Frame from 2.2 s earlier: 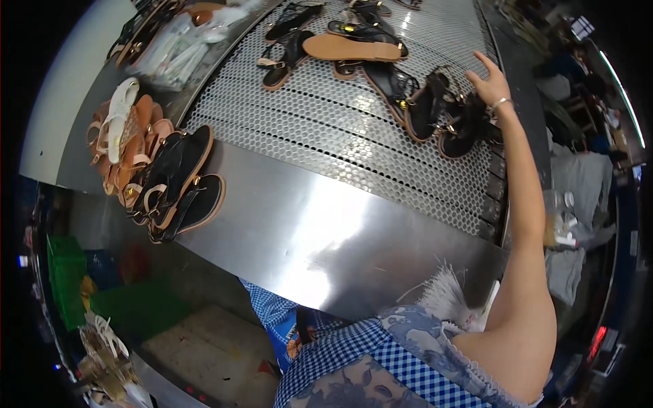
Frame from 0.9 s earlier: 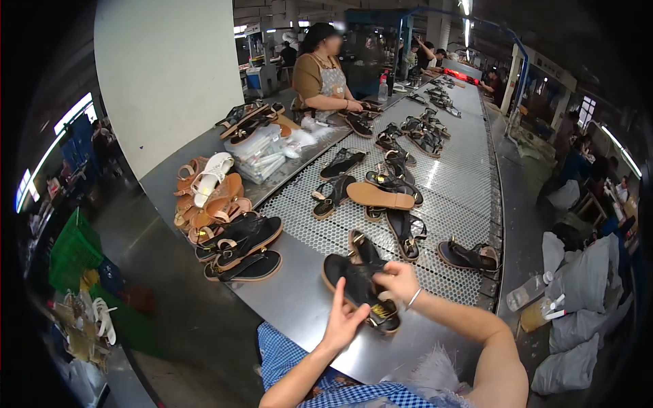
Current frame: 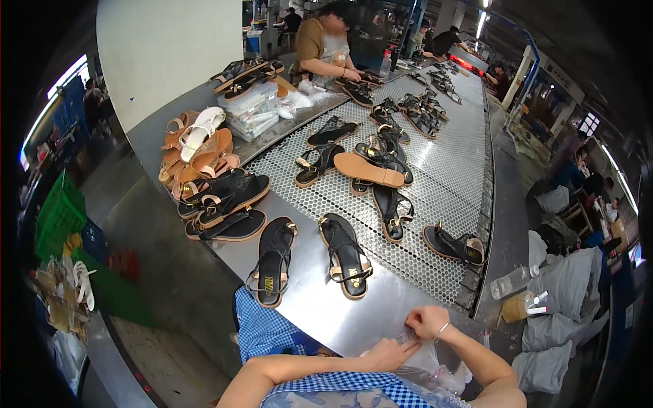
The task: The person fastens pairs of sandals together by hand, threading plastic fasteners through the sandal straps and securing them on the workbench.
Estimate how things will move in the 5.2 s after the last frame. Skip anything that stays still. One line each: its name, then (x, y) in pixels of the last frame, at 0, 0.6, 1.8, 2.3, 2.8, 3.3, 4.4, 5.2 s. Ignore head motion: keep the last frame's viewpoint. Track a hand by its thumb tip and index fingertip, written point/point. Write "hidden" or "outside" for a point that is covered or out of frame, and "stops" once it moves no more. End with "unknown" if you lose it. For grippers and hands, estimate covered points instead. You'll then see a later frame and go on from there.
black thong sandal: (274, 261) (274, 261) (274, 261) (296, 249) (233, 270) hidden hidden hidden
black thong sandal: (344, 255) (344, 255) (344, 255) (338, 245) (267, 296) hidden hidden hidden
black thong sandal: (368, 170) (368, 170) (368, 170) (368, 170) (368, 170) (331, 189) (393, 190) (400, 157)
black thong sandal: (391, 211) (391, 211) (391, 211) (391, 211) (391, 211) (391, 211) (329, 226) (280, 252)
black thong sandal: (386, 158) (386, 158) (386, 158) (386, 158) hidden hidden hidden (359, 193)
left hand: (398, 358)/(421, 343) (389, 335)/(400, 319) (305, 299)/(304, 293) (318, 301)/(310, 281) (220, 286)/(212, 271) (128, 307)/(106, 296) (305, 225)/(312, 212) (376, 210)/(360, 198)
right hand: (405, 328)/(409, 327) (396, 275)/(393, 275) (339, 305)/(334, 304) (326, 293)/(324, 292) (387, 225)/(390, 202) (349, 209)/(351, 171) (419, 200)/(407, 202) (423, 186)/(407, 182)

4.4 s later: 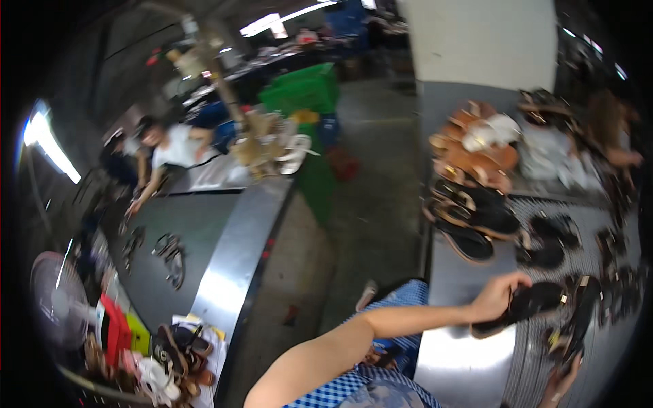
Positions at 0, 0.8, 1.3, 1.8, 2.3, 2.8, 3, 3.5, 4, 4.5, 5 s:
black thong sandal: (576, 321) (605, 305) (567, 337) hidden hidden hidden hidden hidden hidden hidden hidden
black thong sandal: (522, 306) (475, 286) stops
black thong sandal: hidden (560, 300) (554, 319) hidden hidden hidden hidden hidden hidden hidden hidden
black thong sandal: outside outside outside (525, 398) (531, 348) (473, 273) (468, 275) (477, 242) (476, 256) stops
black thong sandal: (541, 253) (541, 253) (541, 253) (541, 253) (541, 253) (532, 244) (530, 248) (560, 316) (491, 337) stops
left hand: (511, 288)/(525, 284) (554, 327)/(555, 303) (536, 346)/(543, 330) unknown
right hand: (578, 351)/(573, 343) (593, 345)/(590, 330) (535, 391)/(552, 377) (539, 402)/(545, 399) (555, 337)/(551, 338) (542, 255)/(559, 246) (536, 251)/(556, 241) (575, 316)/(586, 292) (487, 379)/(493, 379) (519, 389)/(512, 393) (487, 383)/(489, 387)

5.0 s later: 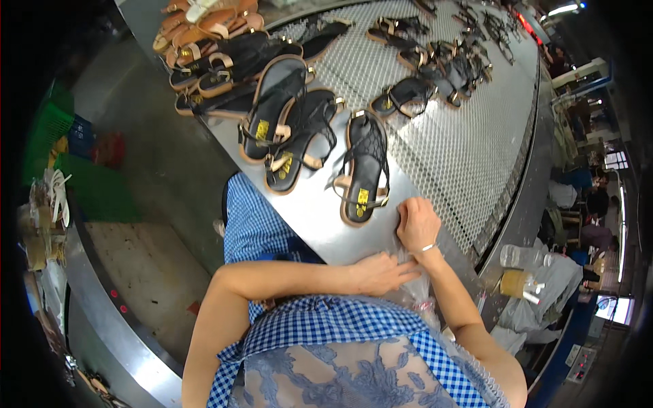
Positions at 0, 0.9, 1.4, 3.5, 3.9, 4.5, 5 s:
black thong sandal: (302, 140) (313, 144) (325, 156) (48, 274) hidden hidden hidden
black thong sandal: (363, 166) (357, 168) (363, 177) (75, 292) hidden hidden hidden
black thong sandal: (404, 96) (404, 96) (404, 96) (397, 133) (347, 143) (320, 136) (315, 142)
black thong sandal: (400, 26) (400, 26) (400, 26) (400, 26) (400, 26) (400, 17) (395, 182)
left hand: (393, 286)/(416, 269) (307, 204)/(313, 200) (317, 213)/(318, 214) (60, 323)/(56, 325) (255, 217)/(228, 179) (285, 186)/(283, 156) (306, 193)/(296, 152)
right hand: (401, 204)/(406, 206) (338, 213)/(334, 213) (329, 214)/(327, 215) (423, 125)/(421, 134) (404, 59)/(404, 46) (416, 27)/(417, 25) (406, 160)/(396, 167)

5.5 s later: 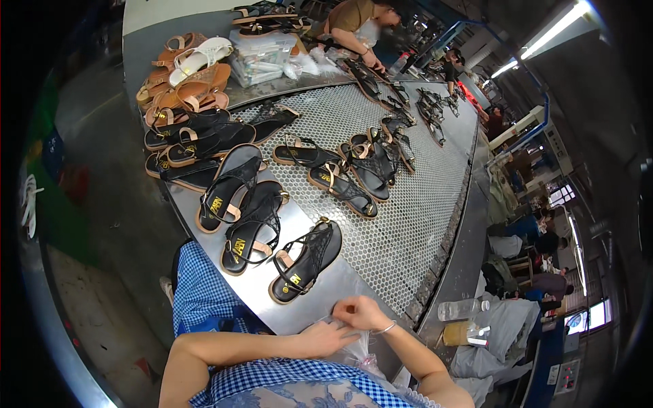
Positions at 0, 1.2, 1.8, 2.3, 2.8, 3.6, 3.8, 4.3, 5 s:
black thong sandal: (253, 226) (263, 225) (266, 224) (256, 225) hidden hidden hidden hidden hidden
black thong sandal: (306, 261) (306, 261) (319, 248) (278, 255) hidden hidden hidden hidden hidden
black thong sandal: (343, 191) (343, 191) (343, 191) (343, 191) (343, 191) (383, 148) (315, 211) (259, 222) (259, 204)
black thong sandal: (365, 168) (365, 168) (365, 168) (361, 176) (366, 208) (396, 201) (355, 256) (295, 247) (295, 247)
left hand: (332, 345)/(358, 335) (261, 262)/(261, 258) (289, 272)/(292, 251) (165, 247)/(162, 225) unknown
right hand: (337, 313)/(339, 313) (313, 285)/(309, 280) (300, 271)/(298, 266) (364, 187)/(385, 173) (386, 212)/(382, 187) (425, 176)/(417, 160) (378, 216)/(364, 203) (346, 219)/(344, 208) (331, 235)/(331, 238)

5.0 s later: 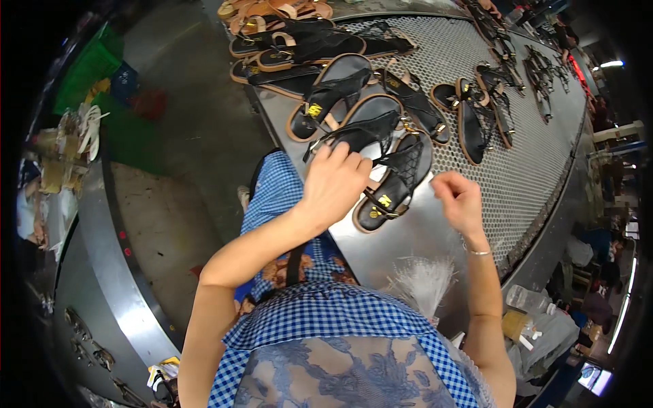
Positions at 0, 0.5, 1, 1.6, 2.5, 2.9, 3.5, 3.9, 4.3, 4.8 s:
black thong sandal: (362, 126) (377, 171) (373, 165) (371, 166) (359, 173) (357, 177) (355, 180) (348, 168) (375, 168) hidden
black thong sandal: (395, 181) (416, 182) (412, 176) (411, 177) hidden hidden hidden (391, 183) (407, 207) hidden
black thong sandal: (413, 102) (413, 102) (413, 102) (413, 102) (413, 102) (413, 102) (413, 102) (413, 102) (398, 107) (472, 107)
left hand: (357, 180)/(361, 170) (383, 224)/(379, 214) (377, 216)/(373, 211) (370, 218)/(368, 213) (390, 211)/(399, 188) (386, 214)/(397, 193) (389, 218)/(392, 207) (368, 223)/(362, 209) (390, 209)/(402, 179) (45, 229)/(37, 242)
right hand: (435, 179)/(434, 182) (402, 210)/(400, 210) (391, 206)/(391, 206) (388, 209)/(389, 213) (406, 211)/(404, 208) (403, 211)/(401, 208) (400, 213)/(399, 209) (389, 219)/(388, 216) (420, 125)/(420, 111) (499, 116)/(501, 99)

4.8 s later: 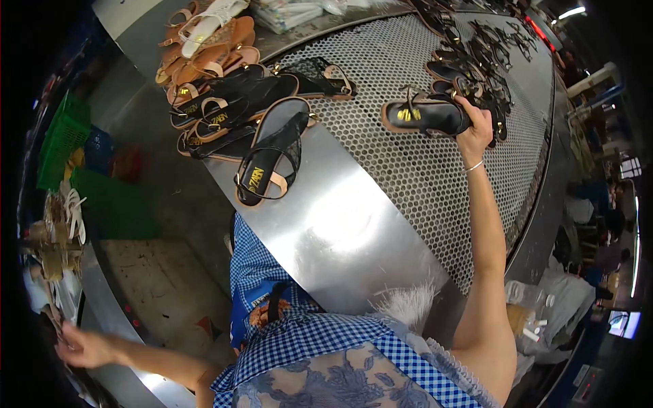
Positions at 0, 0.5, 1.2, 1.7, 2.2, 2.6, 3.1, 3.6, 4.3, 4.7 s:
black thong sandal: (272, 151) (272, 151) (272, 151) (272, 151) (274, 151) (252, 155) (218, 154) (254, 154) (262, 161) (262, 161)
black thong sandal: (318, 80) (318, 80) (318, 80) (318, 80) (312, 91) (354, 133) (311, 198) (311, 198) (311, 198) (311, 185)
black thong sandal: (426, 115) (380, 185) (342, 216) (453, 44) hidden hidden hidden hidden hidden hidden
black thong sandal: (245, 104) (245, 104) (245, 104) (245, 104) (245, 104) (245, 104) (254, 107) (377, 186) (363, 214) (364, 201)
left hand: (62, 323)/(58, 333) (344, 224)/(330, 176) (295, 228)/(300, 193) (224, 201)/(217, 177) (264, 196)/(243, 166) (225, 192)/(237, 182) (210, 213)/(237, 188) (238, 183)/(236, 176) (379, 320)/(407, 309) (313, 220)/(315, 214)
right hand: (460, 115)/(458, 96) (418, 157)/(396, 142) (444, 196)/(414, 147) (476, 66)/(458, 57) (322, 79)/(315, 59) (380, 112)/(369, 107) (268, 74)/(265, 84) (403, 134)/(396, 144) (387, 277)/(388, 275) (365, 224)/(361, 222)

